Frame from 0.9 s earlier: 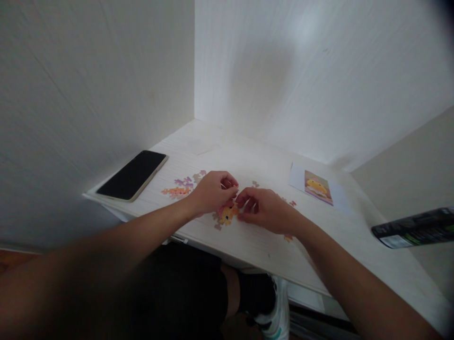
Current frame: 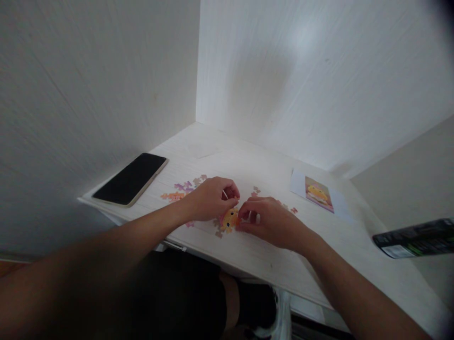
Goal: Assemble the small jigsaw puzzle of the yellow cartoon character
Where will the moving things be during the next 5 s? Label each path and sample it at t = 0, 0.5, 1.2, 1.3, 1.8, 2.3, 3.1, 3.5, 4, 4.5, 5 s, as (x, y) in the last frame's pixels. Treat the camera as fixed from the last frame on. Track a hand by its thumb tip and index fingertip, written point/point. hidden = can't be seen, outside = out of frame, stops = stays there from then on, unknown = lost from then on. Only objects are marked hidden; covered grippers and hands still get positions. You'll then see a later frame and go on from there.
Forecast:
yellow face puzzle section: (228, 221) (228, 220) (232, 212) (234, 211) (233, 213) (233, 217) (232, 217) (233, 216) (232, 213) (236, 216) (239, 220)
small yellow puzzle piece: (238, 198) (239, 196) (251, 192) (250, 195) (248, 208) (244, 213) (239, 219) (239, 221) hidden hidden hidden
left hand: (237, 202)/(237, 202) (241, 198)/(240, 195) (244, 218)/(237, 204) (246, 221)/(239, 206) (244, 228)/(242, 210) (236, 227)/(240, 223) (235, 229)/(241, 216) (237, 230)/(242, 212) (183, 169)/(184, 169) (200, 193)/(201, 194) (207, 194)/(208, 193)
right hand: (239, 225)/(239, 221) (241, 209)/(241, 209) (253, 193)/(251, 190) (252, 195)/(250, 192) (252, 212)/(247, 210) (248, 218)/(244, 216) (243, 220)/(238, 222) (245, 231)/(243, 233) (250, 233)/(242, 224) (239, 230)/(234, 214) (243, 211)/(241, 206)

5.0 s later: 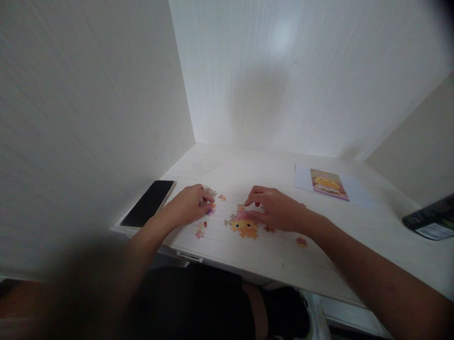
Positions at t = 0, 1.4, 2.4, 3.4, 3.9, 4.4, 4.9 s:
orange and pink puzzle section: (185, 212) (185, 212) (194, 217) (215, 221) (246, 237) stops
small yellow-orange puzzle piece: (212, 204) (245, 201) (243, 218) (247, 203) (253, 214) (252, 221) (250, 225)
left hand: (212, 206)/(214, 205) (244, 204)/(245, 195) (192, 219)/(191, 213) (217, 224)/(214, 219) (243, 238)/(245, 231) (258, 293)/(261, 245) (255, 295)/(259, 247)
right hand: (245, 215)/(245, 211) (247, 206)/(244, 205) (244, 224)/(246, 223) (247, 204)/(249, 205) (258, 220)/(254, 220) (257, 225)/(254, 224) (256, 228)/(255, 230)

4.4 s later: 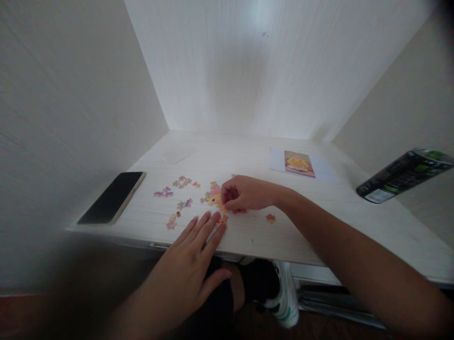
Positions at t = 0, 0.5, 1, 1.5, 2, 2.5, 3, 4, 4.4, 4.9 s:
yellow face puzzle section: (216, 198) (216, 198) (216, 198) (216, 198) (216, 198) (222, 198) (214, 193) (205, 193) (215, 192) (221, 198)
small yellow-orange puzzle piece: (223, 205) (222, 209) (220, 213) (221, 212) (232, 197) (226, 199) hidden hidden hidden hidden
left hand: (227, 270)/(230, 226) (225, 272)/(228, 228) (221, 269)/(228, 228) (221, 270)/(228, 228) (235, 271)/(237, 228) (221, 219)/(222, 197) (214, 205)/(222, 203) (210, 205)/(219, 204) (213, 215)/(225, 200) (223, 210)/(231, 205)
right hand: (228, 208)/(225, 208) (228, 211)/(226, 213) (221, 216)/(226, 214) (220, 214)/(228, 212) (236, 200)/(232, 194) (231, 202)/(223, 198) (221, 204)/(217, 205) (219, 201)/(214, 206) (228, 187)/(226, 187) (232, 186)/(231, 186)

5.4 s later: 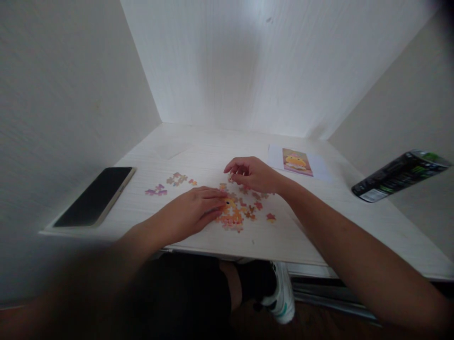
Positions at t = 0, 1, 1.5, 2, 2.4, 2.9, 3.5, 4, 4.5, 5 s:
yellow face puzzle section: (226, 201) (236, 203) (232, 204) (214, 200) (210, 203) (207, 203) (207, 210) (209, 212) (212, 216) (215, 217)
left hand: (224, 212)/(231, 206) (227, 217)/(234, 215) (225, 221)/(232, 216) (217, 221)/(219, 210) (218, 209)/(217, 198) (216, 210)/(217, 199) (210, 219)/(213, 205) (212, 221)/(215, 208) (219, 221)/(220, 208) (223, 222)/(222, 210)
right hand: (233, 177)/(226, 175) (236, 177)/(227, 175) (235, 178)/(229, 178) (233, 205)/(237, 210) (228, 225)/(235, 214) (235, 213)/(233, 210) (229, 208)/(231, 206) (233, 209)/(224, 208) (235, 212)/(227, 205) (233, 205)/(226, 206)

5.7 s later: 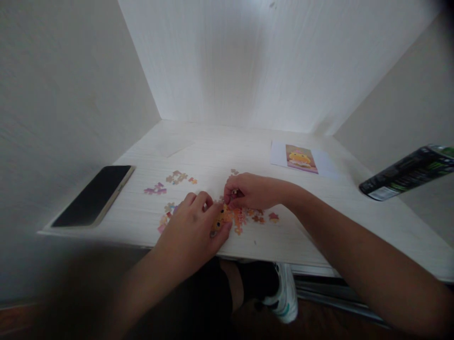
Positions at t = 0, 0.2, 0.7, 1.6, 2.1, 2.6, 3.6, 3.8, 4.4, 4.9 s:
left hand: (227, 222)/(224, 212) (229, 224)/(226, 211) (229, 225)/(225, 212) (233, 223)/(223, 215) (233, 222)/(222, 212) (230, 220)/(224, 208) (231, 221)/(223, 211) (231, 221)/(223, 213) (232, 224)/(229, 212) (231, 230)/(234, 215)

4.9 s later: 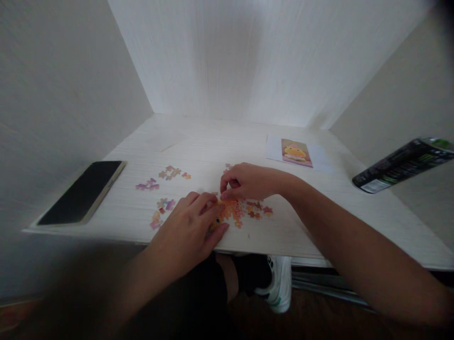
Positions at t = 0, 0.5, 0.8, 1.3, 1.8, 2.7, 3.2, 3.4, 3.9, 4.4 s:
yellow face puzzle section: (216, 215) (216, 217) (219, 223) (217, 225) (217, 222) (216, 222) (213, 221) (211, 219) (211, 217) (211, 214)
orange and pink puzzle section: (233, 211) (231, 210) (230, 210) (225, 209) (225, 206) (223, 206) stops
left hand: (223, 224)/(227, 210) (223, 225)/(225, 213) (227, 229)/(230, 208) (225, 235)/(223, 214) (220, 234)/(220, 215) (220, 231)/(222, 215) (217, 231)/(226, 211) (214, 228)/(225, 207) (213, 225)/(223, 208) (211, 223)/(225, 207)
right hand: (225, 198)/(225, 196) (239, 209)/(244, 201) (238, 222)/(242, 209) (236, 218)/(237, 210) (237, 218)/(238, 217) (228, 220)/(228, 213) (229, 227)/(220, 212) (231, 227)/(220, 210) (228, 227)/(222, 208) (230, 225)/(222, 207)

